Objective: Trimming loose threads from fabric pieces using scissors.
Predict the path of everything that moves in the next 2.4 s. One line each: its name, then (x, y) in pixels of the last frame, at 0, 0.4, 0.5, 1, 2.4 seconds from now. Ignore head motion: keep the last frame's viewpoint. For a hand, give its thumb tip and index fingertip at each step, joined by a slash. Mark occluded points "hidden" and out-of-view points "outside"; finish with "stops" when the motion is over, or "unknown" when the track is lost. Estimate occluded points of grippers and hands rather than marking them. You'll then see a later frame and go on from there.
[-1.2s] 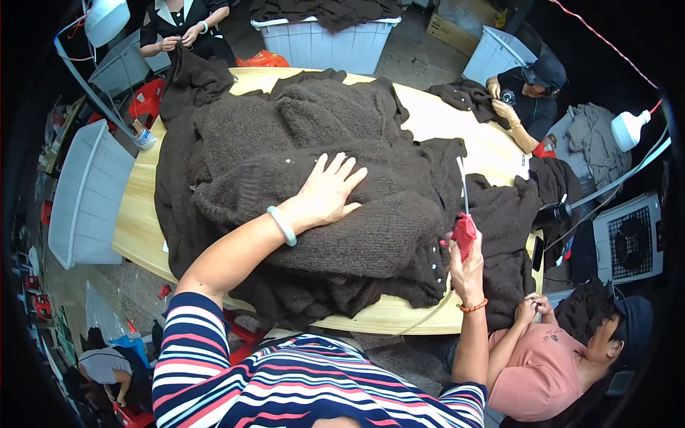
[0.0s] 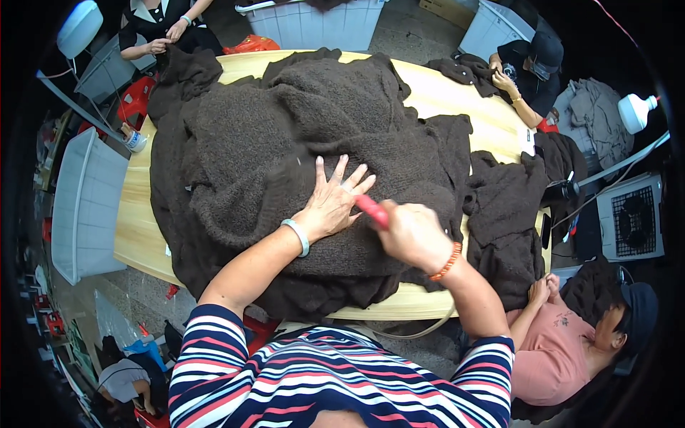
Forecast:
red-handled tool with long metal tip: (369, 208) (389, 211) (397, 217) (350, 209) (371, 205)
dark brown knitted sweater: (310, 182) (316, 180) (323, 182) (317, 180) (325, 183)
left hand: (355, 215)/(372, 177) (347, 198)/(354, 169) (309, 164)/(302, 136) (285, 168)/(275, 166) (315, 158)/(307, 155)
right hand: (374, 223)/(383, 215) (395, 230)/(401, 221) (400, 236)/(406, 227) (362, 232)/(370, 223) (382, 226)/(390, 223)

